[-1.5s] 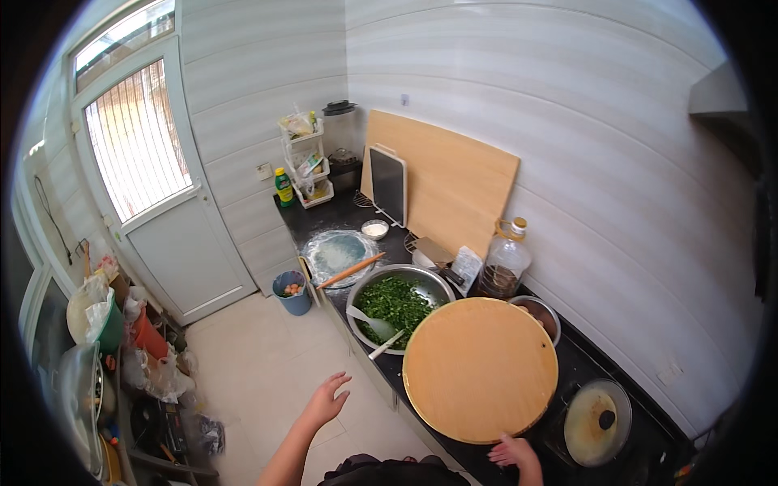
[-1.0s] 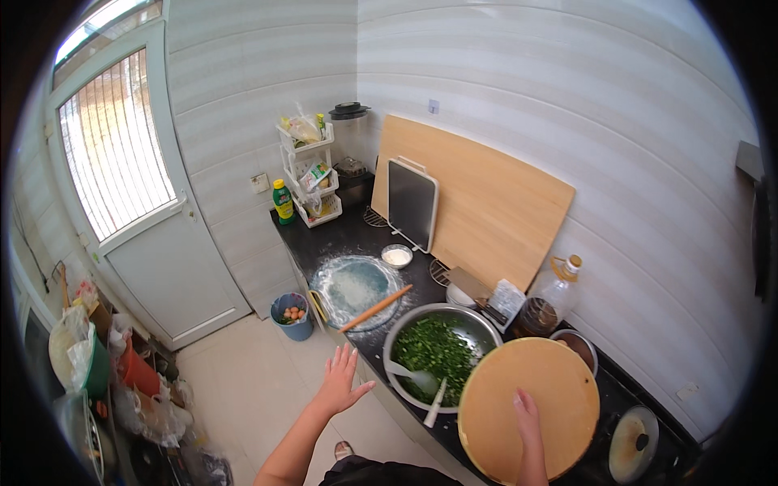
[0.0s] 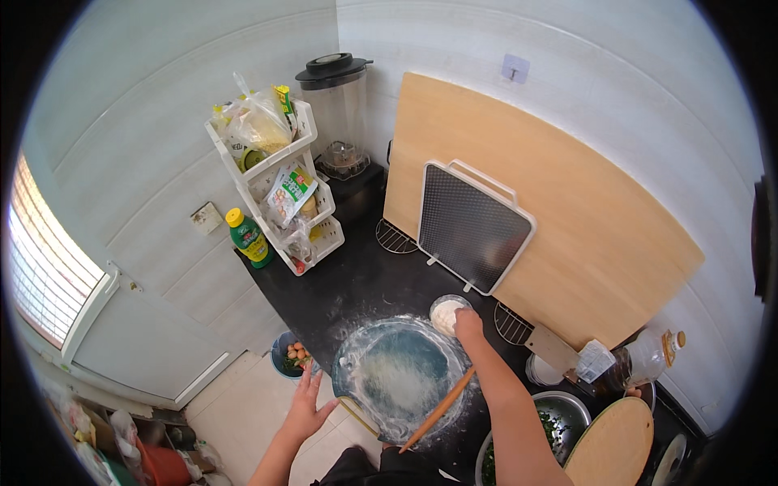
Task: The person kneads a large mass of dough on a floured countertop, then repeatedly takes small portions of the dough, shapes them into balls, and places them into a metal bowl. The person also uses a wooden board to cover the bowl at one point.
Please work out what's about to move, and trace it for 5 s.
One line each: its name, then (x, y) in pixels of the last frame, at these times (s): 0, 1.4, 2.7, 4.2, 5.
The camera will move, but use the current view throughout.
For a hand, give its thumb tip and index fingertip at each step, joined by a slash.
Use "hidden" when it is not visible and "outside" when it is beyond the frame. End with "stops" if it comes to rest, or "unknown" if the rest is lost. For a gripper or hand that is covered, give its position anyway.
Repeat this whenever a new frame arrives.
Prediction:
left hand: (340, 404)/(321, 374) (325, 362)/(324, 336) (336, 365)/(342, 346) (382, 384)/(392, 361) (542, 478)/(549, 460)
right hand: (458, 324)/(458, 317) (377, 383)/(390, 360) (398, 386)/(424, 373) (398, 404)/(405, 393) outside

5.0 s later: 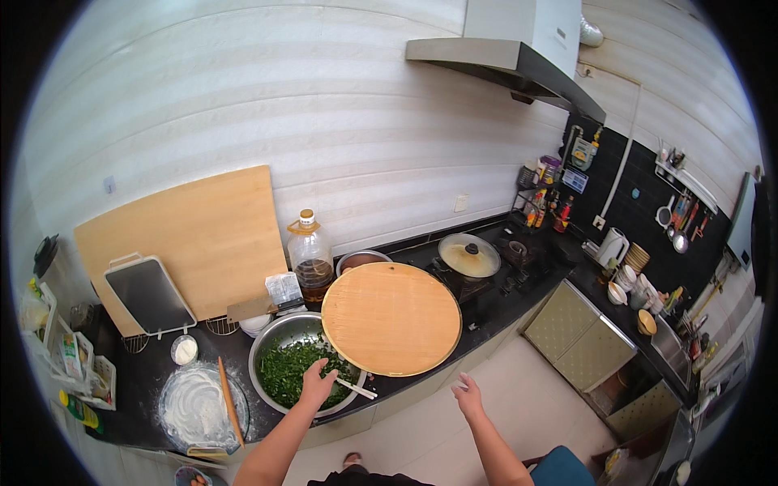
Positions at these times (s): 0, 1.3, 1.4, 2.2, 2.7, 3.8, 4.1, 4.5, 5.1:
round wooden board: (391, 318) (392, 300) (394, 299) (399, 303) (393, 306) (406, 274) stops
left hand: (335, 372)/(325, 360) (353, 341)/(352, 338) (355, 339)/(353, 337) (361, 345)/(350, 339) (352, 356)/(337, 347) (367, 309)/(363, 307) (369, 311)/(367, 309) (370, 317)/(369, 318) (362, 335)/(355, 327)
right hand: (451, 387)/(460, 372) (455, 318)/(455, 319) (455, 314)/(454, 315) (461, 312)/(460, 311) (458, 325)/(457, 321) (460, 281)/(459, 280) (457, 280)/(455, 279) (459, 284)/(455, 285) (461, 319)/(457, 312)

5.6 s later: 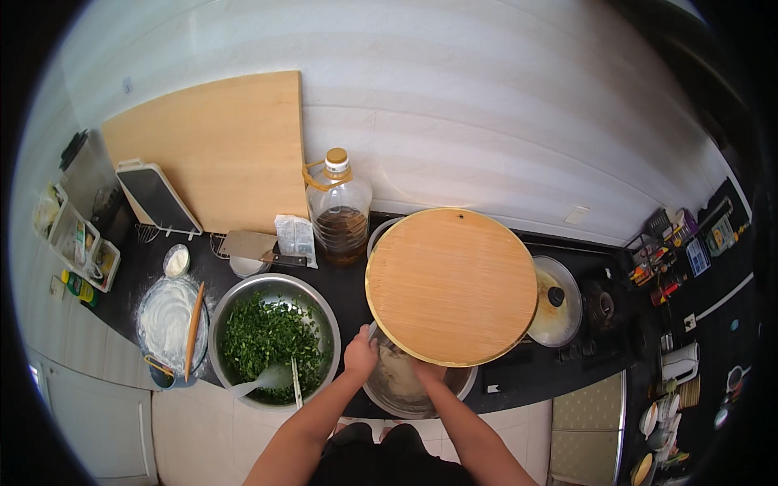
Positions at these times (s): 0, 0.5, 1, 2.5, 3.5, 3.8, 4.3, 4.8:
large lump of dough: (400, 373) (400, 380) (407, 382) (409, 384) (398, 391) (404, 391) (399, 391) (394, 391)
right hand: (411, 350)/(423, 337) (401, 371)/(405, 360) (419, 356)/(424, 342) (392, 373)/(385, 362) (396, 374)/(394, 370) (423, 362)/(423, 353) (407, 357)/(402, 349) (394, 381)/(389, 376)

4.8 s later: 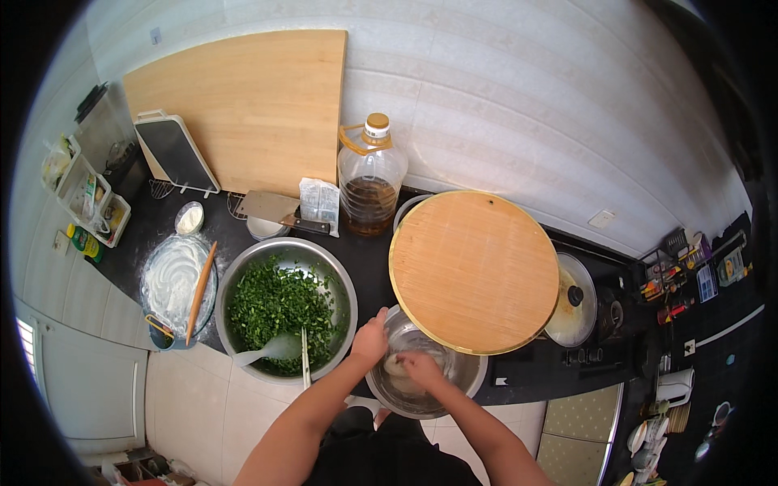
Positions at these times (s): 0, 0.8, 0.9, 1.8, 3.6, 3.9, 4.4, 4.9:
right hand: (403, 362)/(398, 357) (431, 381)/(433, 377) (437, 369)/(440, 368) (427, 377)/(424, 369) (415, 360)/(410, 356) (401, 369)/(401, 361) (393, 379)/(432, 370) (415, 373)/(414, 368)

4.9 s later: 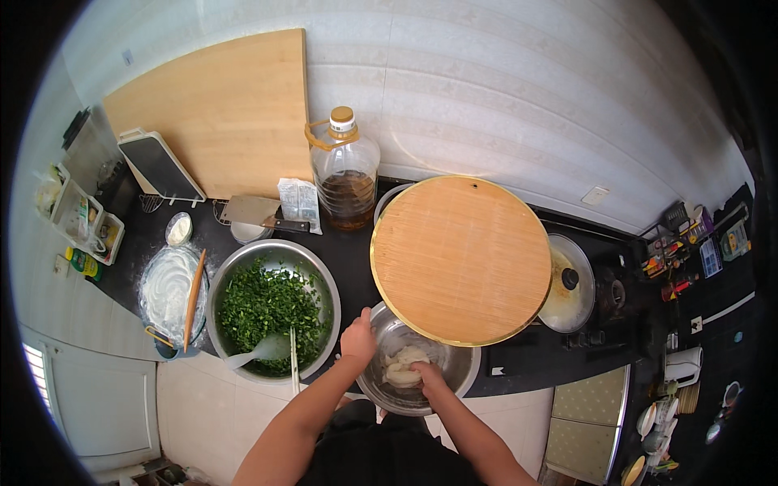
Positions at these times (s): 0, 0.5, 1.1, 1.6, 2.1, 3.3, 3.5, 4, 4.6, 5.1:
large lump of dough: (405, 367) (406, 370) (413, 378) (456, 385) (482, 384) (163, 365) (132, 325) (171, 292) (162, 269) (176, 288)
left hand: (373, 330)/(367, 315) (373, 331)/(367, 315) (371, 330)/(366, 315) (371, 330)/(370, 316) (376, 333)/(375, 319) (171, 367)/(160, 351) (132, 330)/(125, 323) (184, 316)/(181, 292) (172, 302)/(173, 282) (179, 323)/(186, 312)
right hand: (410, 366)/(408, 361) (414, 372)/(399, 360) (424, 383)/(405, 365) (474, 392)/(457, 358) (510, 397)/(499, 352) (179, 387)/(167, 363) (152, 322)/(142, 297) (173, 314)/(172, 301) (189, 314)/(190, 304) (185, 298)/(194, 276)

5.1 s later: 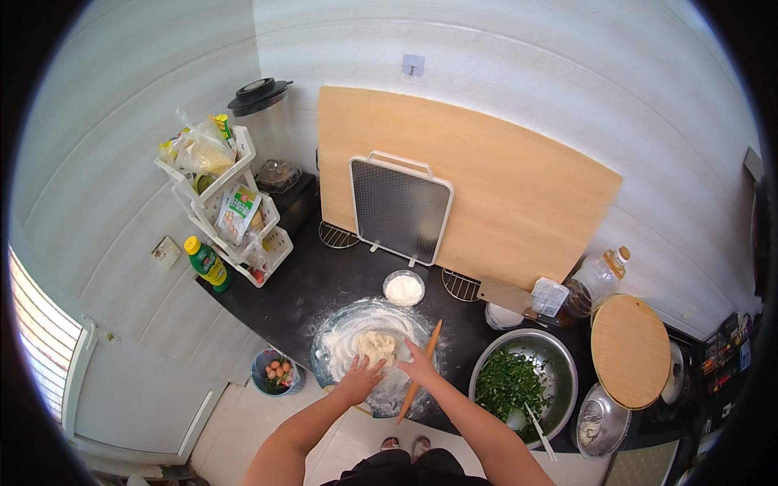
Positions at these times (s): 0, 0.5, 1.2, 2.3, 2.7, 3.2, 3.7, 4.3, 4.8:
left hand: (371, 386)/(381, 375) (358, 375)/(364, 365) (347, 350)/(352, 335) (347, 343)/(351, 336) (363, 347)/(367, 335) (440, 385)/(447, 372) (540, 414)/(547, 402) (568, 414)/(570, 393) (569, 407)/(565, 398)
right hand: (393, 362)/(404, 340) (373, 344)/(383, 336) (371, 365)/(384, 342) (397, 344)/(408, 340) (441, 364)/(425, 353) (536, 431)/(522, 414) (601, 457)/(600, 449) (591, 425)/(591, 417) (582, 426)/(583, 422)

